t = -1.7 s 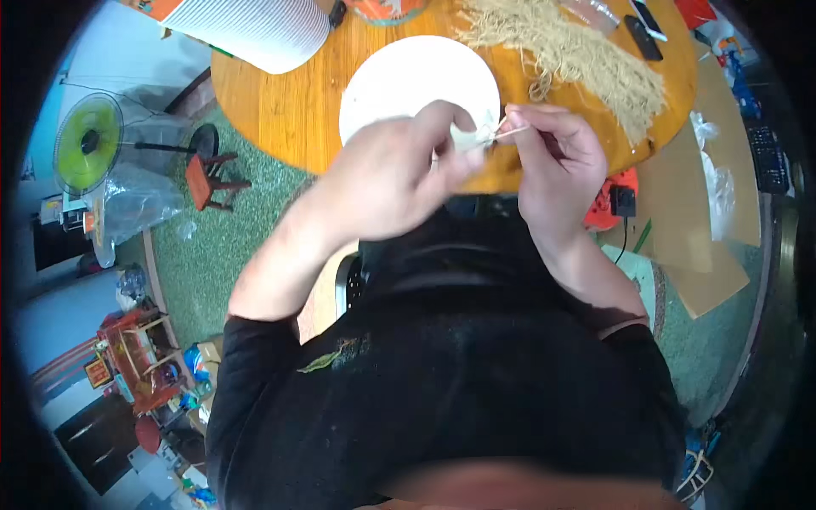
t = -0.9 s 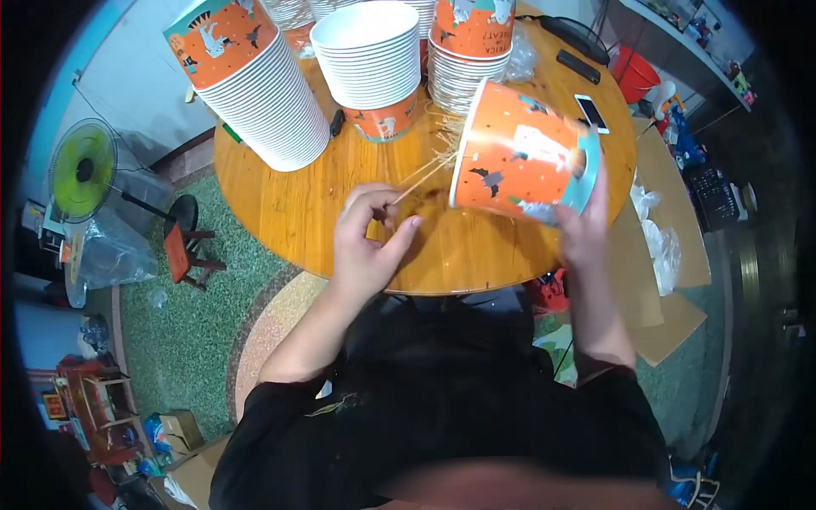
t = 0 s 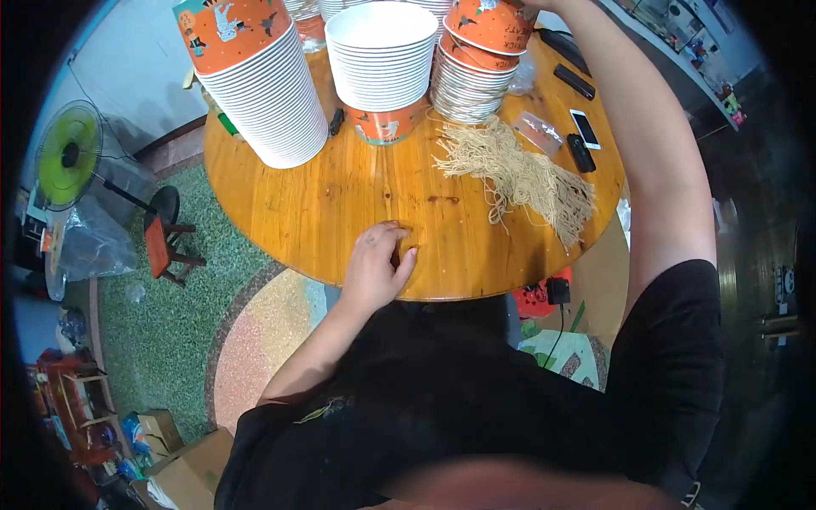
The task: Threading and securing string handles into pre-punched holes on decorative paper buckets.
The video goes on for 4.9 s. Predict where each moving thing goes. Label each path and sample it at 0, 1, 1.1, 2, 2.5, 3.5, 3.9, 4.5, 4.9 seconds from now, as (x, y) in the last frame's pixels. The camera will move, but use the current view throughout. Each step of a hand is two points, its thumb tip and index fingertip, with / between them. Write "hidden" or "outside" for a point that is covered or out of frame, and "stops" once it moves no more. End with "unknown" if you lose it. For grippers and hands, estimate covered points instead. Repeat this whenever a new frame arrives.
orange paper bucket with white inside: (491, 23) (477, 52) (477, 52) hidden hidden hidden hidden hidden hidden
orange paper bucket with white inside: (381, 27) (382, 38) (393, 36) (401, 215) (404, 199) (401, 211) stops
beige twine string: hidden hidden hidden hidden (502, 219) (485, 255) (480, 260) (431, 341) (463, 346)
right hand: outside (407, 21)/(408, 17) outside (486, 229)/(496, 216) (511, 232)/(517, 231) (493, 264)/(489, 257) (493, 228)/(487, 220) (510, 189)/(505, 183) (438, 305)/(427, 291)

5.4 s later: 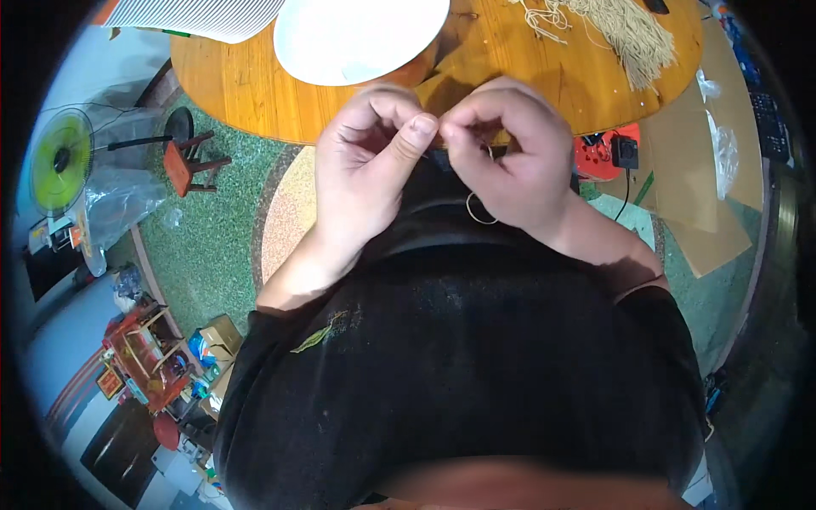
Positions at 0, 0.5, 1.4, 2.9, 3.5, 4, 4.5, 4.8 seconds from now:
orange paper bucket with white inside: (362, 36) (398, 51) (399, 66) (397, 65) (400, 70) (406, 88) (418, 73) (416, 77)
beige twine string: (477, 217) (437, 63) (427, 62) (414, 55) (453, 93) (432, 66) (435, 42) (452, 85)
left hand: (431, 129)/(426, 120) (407, 40)/(421, 25) (402, 63)/(423, 52) (404, 40)/(413, 36) (402, 63)/(412, 53) (415, 77)/(420, 69) (421, 66)/(414, 75) (428, 56)/(424, 59)
right hand: (450, 131)/(457, 126) (438, 71)/(447, 64) (438, 70)/(452, 68) (430, 78)/(426, 69) (477, 97)/(476, 93) (450, 46)/(456, 38) (482, 22)/(477, 4) (441, 95)/(451, 82)

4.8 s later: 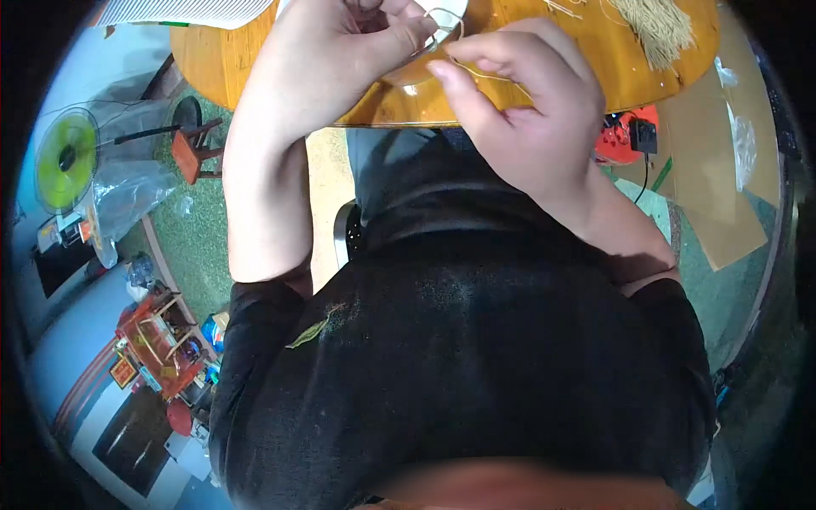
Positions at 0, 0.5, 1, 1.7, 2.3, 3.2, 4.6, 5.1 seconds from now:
orange paper bucket with white inside: (421, 48) (414, 55) (408, 64) (386, 45) (413, 52) (374, 56) (380, 69) (385, 73)
beige twine string: (459, 54) (440, 25) (437, 22) (444, 30) (433, 32) (445, 65) (403, 32) (407, 33)
left hand: (432, 25)/(427, 27) (436, 18)/(431, 24) (438, 21)/(439, 15) (425, 40)/(420, 29) (403, 36)/(413, 22) (423, 41)/(420, 19) (367, 31)/(367, 17) (393, 27)/(383, 7)
right hand: (448, 64)/(458, 49) (458, 34)/(469, 28) (452, 32)/(451, 43) (458, 33)/(448, 43) (469, 23)/(480, 18) (433, 25)/(444, 18) (424, 42)/(422, 44) (428, 43)/(425, 48)

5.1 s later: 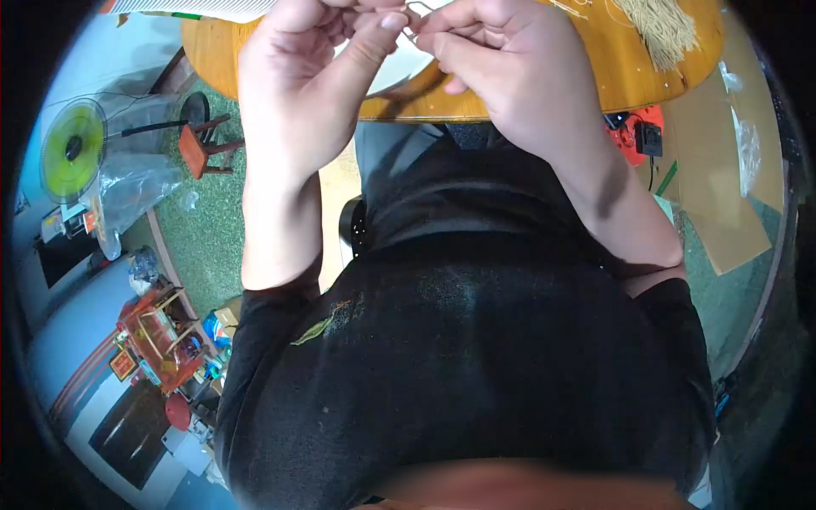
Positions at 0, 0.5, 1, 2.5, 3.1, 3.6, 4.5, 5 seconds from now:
orange paper bucket with white inside: (393, 64) (388, 73) (390, 82) (390, 77) (377, 81) (367, 87) (370, 88) (369, 78)
beige twine string: (414, 25) (435, 33) (447, 34) (439, 40) (448, 39) (457, 44) (476, 52) (488, 51)
left hand: (401, 20)/(391, 0) (433, 8)/outside (451, 43)/(429, 22) (417, 29)/(420, 18) (434, 52)/(424, 17) (439, 51)/(432, 15) (449, 52)/(456, 43) (431, 62)/(428, 63)
right hand: (434, 36)/(431, 41) (433, 41)/(429, 47) (456, 31)/(446, 43) (453, 20)/(435, 32) (465, 20)/(444, 31) (460, 55)/(454, 54) (469, 51)/(473, 46) (517, 53)/(518, 43)

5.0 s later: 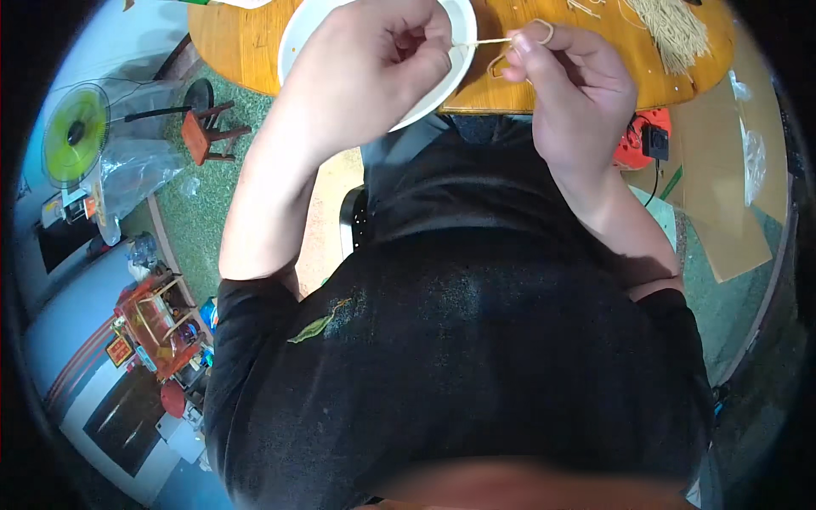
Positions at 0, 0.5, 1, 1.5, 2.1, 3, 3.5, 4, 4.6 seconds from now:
orange paper bucket with white inside: (380, 59) (401, 34) (380, 17) (349, 11) (306, 10) (347, 10) (333, 2) stops
beige twine string: (502, 41) (503, 38) (516, 58) (478, 84) (422, 117) outside outside (447, 79) (469, 20)
left hand: (444, 48)/(441, 49) (466, 46)/(458, 6) (478, 85)/(458, 81) (407, 91)/(419, 72) (270, 87)/(267, 53) (337, 95)/(357, 57) (478, 52)/(454, 11) (428, 83)/(424, 75) (443, 55)/(387, 35)
right hand: (531, 45)/(532, 35) (511, 50)/(510, 41) (505, 80)/(521, 82) (504, 108)/(506, 79) (611, 203)/(601, 189) unknown

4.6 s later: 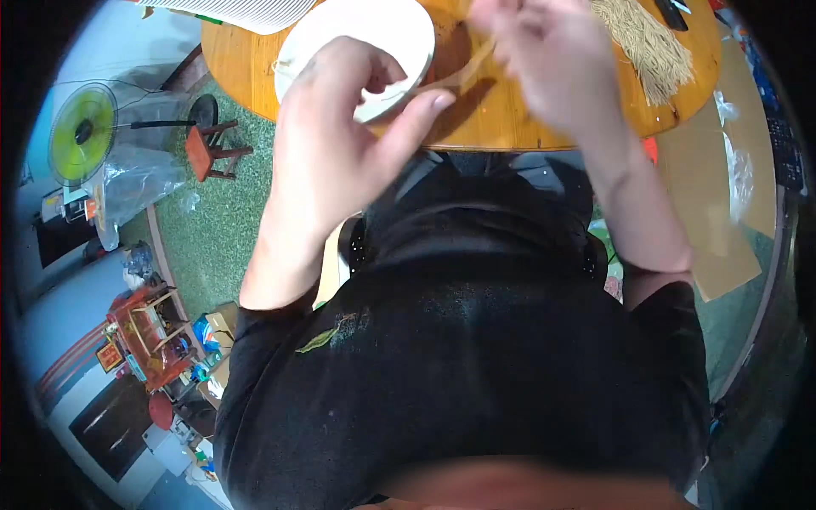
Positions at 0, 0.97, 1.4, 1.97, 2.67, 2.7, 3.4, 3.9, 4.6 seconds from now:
orange paper bucket with white inside: (356, 54) (390, 65) (392, 62) (389, 61) (386, 54) (388, 52) (378, 60) (370, 65) (386, 58)
beige twine string: (465, 71) (453, 77) (450, 76) (437, 76) (454, 69) (454, 68) (435, 43) (426, 71) (454, 63)
left hand: (442, 106)/(395, 85) (431, 94)/(436, 64) (421, 73)/(435, 61) (422, 74)/(427, 76) (424, 68)/(424, 68) (426, 70)/(424, 71) (418, 61)/(423, 51) (423, 65)/(419, 65) (444, 83)/(446, 61)
right hand: (485, 14)/(488, 18) (468, 84)/(478, 82) (464, 82)/(471, 78) (459, 81)/(467, 75) (469, 64)/(454, 86) (465, 63)/(453, 80) (452, 38)/(454, 54) (441, 78)/(449, 79) (467, 60)/(447, 68)

